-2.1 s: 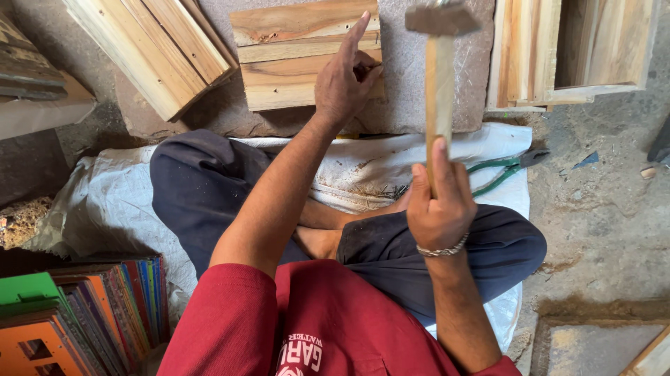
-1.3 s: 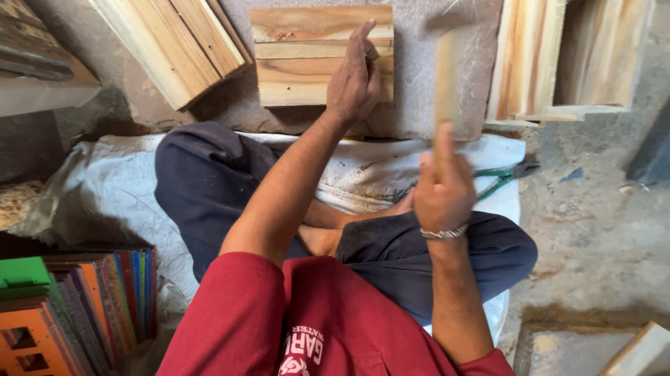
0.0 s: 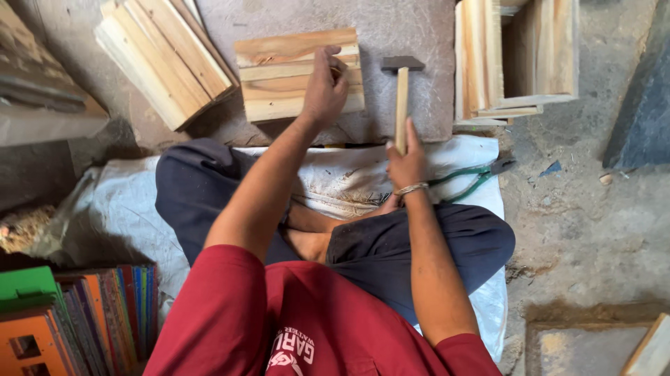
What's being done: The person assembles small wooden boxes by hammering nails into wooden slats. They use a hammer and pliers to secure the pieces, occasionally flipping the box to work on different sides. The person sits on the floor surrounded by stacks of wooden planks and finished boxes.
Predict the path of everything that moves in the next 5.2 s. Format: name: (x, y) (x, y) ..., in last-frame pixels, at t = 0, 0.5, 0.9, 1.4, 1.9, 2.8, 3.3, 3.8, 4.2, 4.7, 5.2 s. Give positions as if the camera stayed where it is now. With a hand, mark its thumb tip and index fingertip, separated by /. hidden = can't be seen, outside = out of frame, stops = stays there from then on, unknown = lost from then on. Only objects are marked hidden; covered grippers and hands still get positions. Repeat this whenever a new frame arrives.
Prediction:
green-handled pliers: (476, 176) (476, 176) (466, 183) (505, 165) (576, 161) (355, 115) (360, 116) (362, 117) (360, 115) (364, 132) (399, 101)
slatted wooden box: (299, 75) (299, 75) (299, 75) (299, 75) (299, 75) (294, 87) stops
left hand: (340, 75)/(336, 49) (332, 61)/(307, 31) (330, 66)/(306, 47) (325, 58)/(305, 43) unknown
right hand: (390, 144)/(410, 117) (453, 174)/(479, 188) (455, 167)/(466, 174) (496, 175)/(500, 182) (548, 173)/(536, 165) (354, 114)/(327, 114) (356, 114)/(329, 112) (356, 109)/(329, 111) (353, 101)/(325, 104) (350, 129)/(329, 126) (387, 120)/(390, 91)

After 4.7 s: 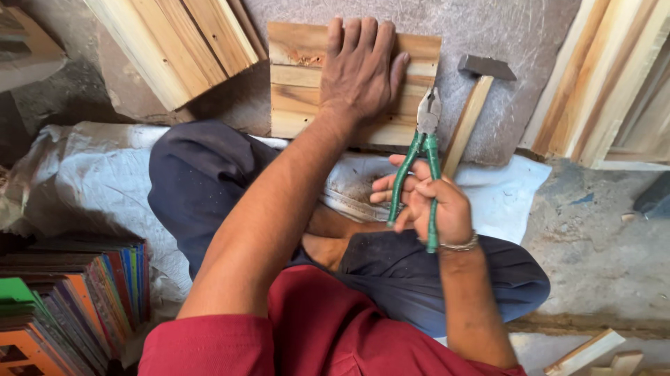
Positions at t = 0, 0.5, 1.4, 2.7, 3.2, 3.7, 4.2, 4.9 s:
hammer with wooden handle: (472, 111) (472, 111) (472, 111) (472, 111) (472, 111) (472, 111) (461, 135) (472, 132)
green-handled pliers: (423, 159) (469, 124) (455, 99) (512, 263) (539, 244) (515, 201) stops
slatted wooden box: (353, 84) (353, 86) (354, 85) hidden (352, 105) (347, 103) (365, 102) (381, 96)
right hand: (424, 184)/(392, 158) (461, 164)/(476, 125) (477, 120)/(483, 85) (503, 257)/(517, 229) (523, 237)/(527, 225) (539, 199)/(578, 212) (434, 182)/(463, 171) (434, 179)/(448, 172)

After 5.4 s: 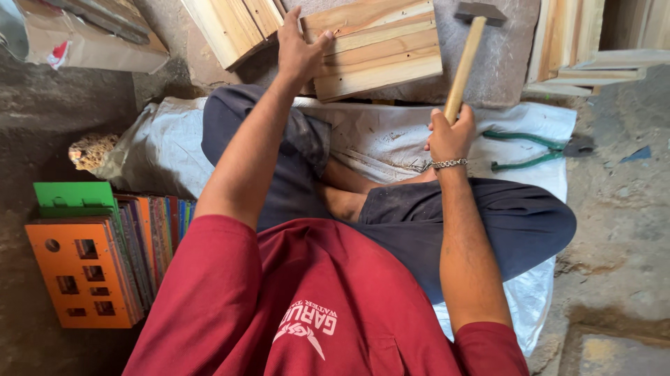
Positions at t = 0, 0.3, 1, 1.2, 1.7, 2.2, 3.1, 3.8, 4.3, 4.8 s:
hammer with wooden handle: (468, 57) (482, 48) stops
slatted wooden box: (372, 47) (373, 41) (366, 30) (366, 24) (349, 25) (347, 36) (356, 37) (368, 39) (361, 29) (372, 21)
left hand: (329, 32)/(297, 8) (322, 29)/(303, 13) (316, 16)/(318, 21) (321, 19)/(323, 27) (312, 43)/(292, 37) (339, 82)/(328, 93) (359, 63)/(346, 68) (331, 55)/(312, 51) (419, 4)/outside (421, 5)/outside
right hand: (438, 108)/(450, 102) (408, 109)/(422, 84) (333, 81)/(329, 67) (334, 76)/(329, 66) (351, 72)/(343, 64) (394, 66)/(386, 48) (433, 34)/(443, 24) (405, 97)/(440, 44) (397, 91)/(427, 55) (402, 98)/(426, 57)

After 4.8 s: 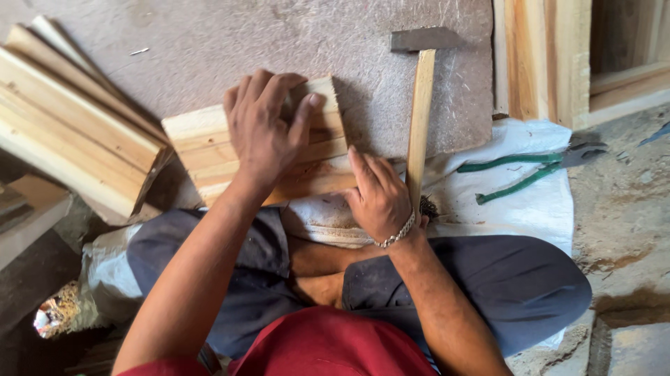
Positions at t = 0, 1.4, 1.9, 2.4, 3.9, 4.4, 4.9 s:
slatted wooden box: (262, 141) (229, 174) stops
left hand: (320, 94)/(301, 82) (365, 174)/(358, 167) (386, 213)/(386, 210) (358, 228)/(361, 218) unknown

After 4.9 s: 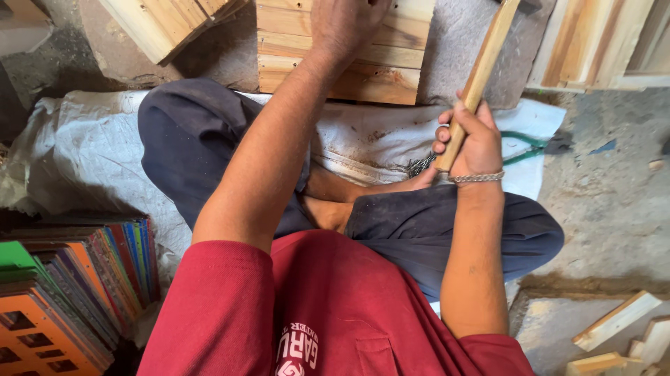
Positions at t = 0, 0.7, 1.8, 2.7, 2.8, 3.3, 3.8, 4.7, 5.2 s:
hammer with wooden handle: (485, 68) (488, 36) (626, 156) (481, 61) (473, 60) (465, 29) (468, 18) (492, 15) (492, 15)
left hand: outside/(368, 3) outside outside outside outside (413, 159)/(413, 151) (412, 151)/(410, 143) (345, 111)/(346, 112) (345, 122)/(350, 116)
right hand: (456, 106)/(457, 99) (444, 115)/(478, 80) (508, 145)/(548, 132) (436, 145)/(473, 119) (435, 138)/(479, 108) (455, 109)/(485, 79) (461, 110)/(490, 81) (396, 127)/(404, 108) (350, 122)/(349, 120)

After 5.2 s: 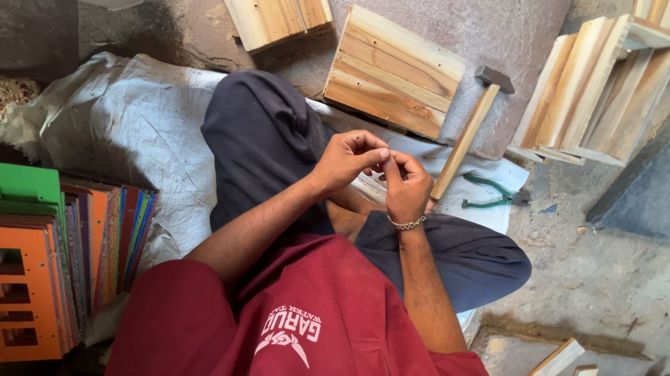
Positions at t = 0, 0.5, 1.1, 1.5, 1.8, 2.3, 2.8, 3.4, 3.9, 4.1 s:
hammer with wooden handle: (473, 125) (473, 125) (473, 125) (465, 122) (461, 108) (422, 47) (496, 73) (434, 69) (393, 65) (434, 54)
small metal nail: (388, 153) hidden hidden hidden hidden (374, 11) (378, 16) (378, 16) hidden hidden
left hand: (384, 152)/(386, 150) (380, 2)/outside (377, 2)/outside (377, 6)/outside (373, 13)/outside (372, 17)/outside (359, 20)/outside (347, 19)/outside stops
right hand: (386, 154)/(383, 153) (396, 26)/(397, 15) (436, 85)/(455, 66) (451, 142)/(452, 138) (434, 140)/(465, 114) (401, 112)/(428, 73) (427, 115)/(468, 88) (398, 112)/(428, 79) (389, 116)/(415, 83) (399, 113)/(432, 79)

